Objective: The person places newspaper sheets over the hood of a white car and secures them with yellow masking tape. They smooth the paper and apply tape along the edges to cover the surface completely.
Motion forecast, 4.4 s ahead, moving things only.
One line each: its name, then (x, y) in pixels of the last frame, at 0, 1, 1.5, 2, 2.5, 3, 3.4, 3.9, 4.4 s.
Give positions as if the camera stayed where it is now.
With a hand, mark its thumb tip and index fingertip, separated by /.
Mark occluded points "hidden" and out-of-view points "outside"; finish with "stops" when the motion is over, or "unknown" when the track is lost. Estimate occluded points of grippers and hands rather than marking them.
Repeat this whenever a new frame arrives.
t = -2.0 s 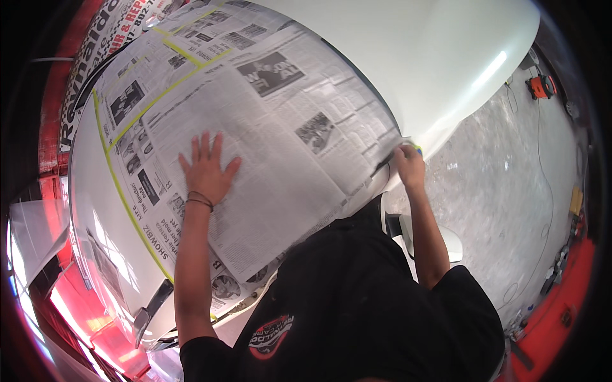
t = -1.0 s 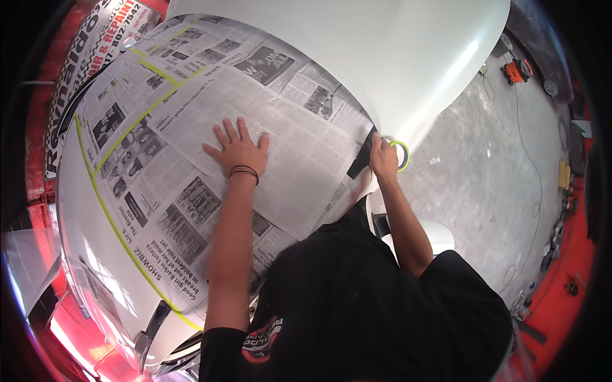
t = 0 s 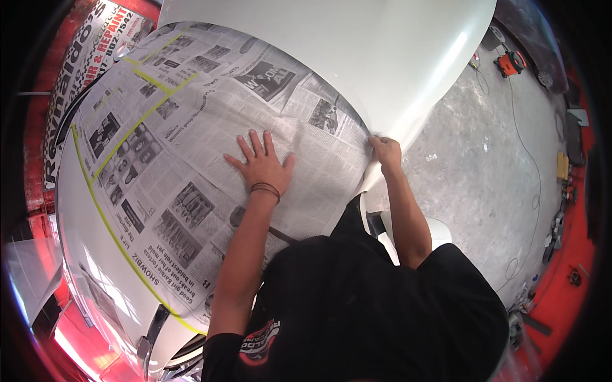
folded newspaper sheet: (282, 158) (288, 153) (282, 148) (279, 147) (273, 146) (271, 148) (223, 182) stops
yellow masking tape roll: hidden (406, 146) (351, 99) (353, 102) (364, 153) (375, 151) (327, 156) (210, 135) (198, 135)
right hand: (371, 139)/(374, 146) (384, 136)/(389, 137) (319, 114)/(322, 101) (336, 118)/(342, 117) (333, 165)/(338, 146) (343, 157)/(353, 138) (384, 105)/(318, 98) (239, 164)/(226, 119) (228, 162)/(221, 128)

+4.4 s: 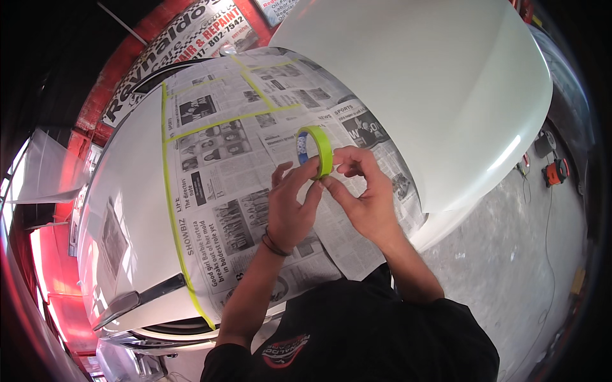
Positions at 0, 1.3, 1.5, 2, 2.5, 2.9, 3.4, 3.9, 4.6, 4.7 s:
yellow masking tape roll: (315, 152) (293, 175) (277, 198) (253, 206) hidden hidden hidden hidden (131, 203) (143, 209)
strip of yellow masking tape: hidden hidden hidden (318, 194) (230, 92) (308, 20) (203, 105) (239, 29) (459, 131) (468, 136)
left hand: (318, 184)/(318, 160) (326, 200)/(324, 192) (301, 218)/(300, 207) (269, 221)/(265, 217) (204, 24)/(181, 28) outside (172, 54)/(153, 61) (185, 22)/(159, 42) (128, 203)/(127, 207) (138, 206)/(130, 207)
right hand: (331, 182)/(339, 154) (333, 177)/(334, 174) (313, 194)/(315, 197) (360, 179)/(369, 182) (273, 33)/(289, 9) outside (269, 41)/(270, 36) (273, 25)/(272, 25) (455, 98)/(454, 95) (467, 113)/(466, 110)

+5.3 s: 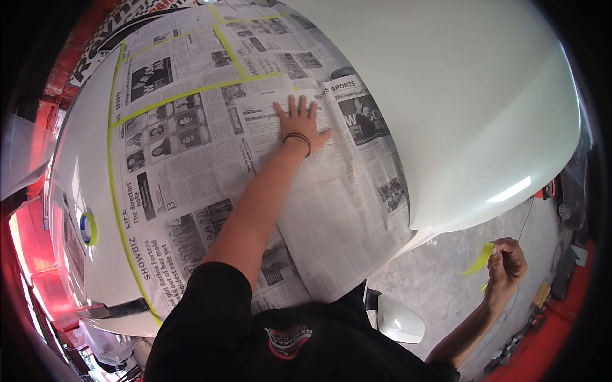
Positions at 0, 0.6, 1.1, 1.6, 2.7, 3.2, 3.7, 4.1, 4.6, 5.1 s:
folded newspaper sheet: (325, 186) (321, 177) (320, 176) (311, 172) (313, 174) (308, 172) stops
strip of yellow masking tape: (483, 258) (344, 84) (342, 77) (290, 86) (245, 60) (247, 91) (254, 92) (253, 95) (254, 103) (259, 97)
left hand: (328, 131)/(311, 103) (310, 109)/(303, 99) (310, 128)/(298, 103) (280, 93)/(284, 92) (296, 101)/(295, 99) (297, 100)/(297, 100) (296, 103)/(298, 101) (295, 103)/(297, 98) (293, 104)/(295, 100) (275, 119)/(264, 102)
right hand: (491, 244)/(492, 249) (336, 92)/(339, 96) (345, 72)/(351, 79) (294, 78)/(306, 75) (244, 56)/(259, 52) (248, 84)/(262, 81) (268, 87)/(278, 81) (267, 91)/(278, 85) (266, 94)/(280, 86) (266, 96)/(282, 82)

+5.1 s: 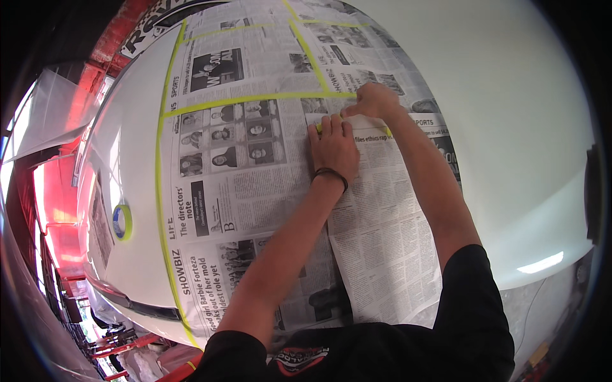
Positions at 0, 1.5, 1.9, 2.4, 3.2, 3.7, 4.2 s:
folded newspaper sheet: (381, 218) (381, 213) (379, 215) (374, 225) (383, 230) (387, 222) (384, 222)
strip of yellow masking tape: (338, 117) (363, 111) (372, 113) (331, 123) (345, 121) stops
left hand: (353, 146)/(344, 124) (371, 159)/(358, 126) (379, 148)/(358, 112) (384, 148)/(366, 117) (394, 144)/(378, 116) (386, 143)/(377, 114) (396, 147)/(378, 114)
right hand: (346, 117)/(363, 105) (385, 106)/(391, 113) (381, 116)/(385, 113) (376, 120)/(385, 121) (394, 119)/(400, 123) stops

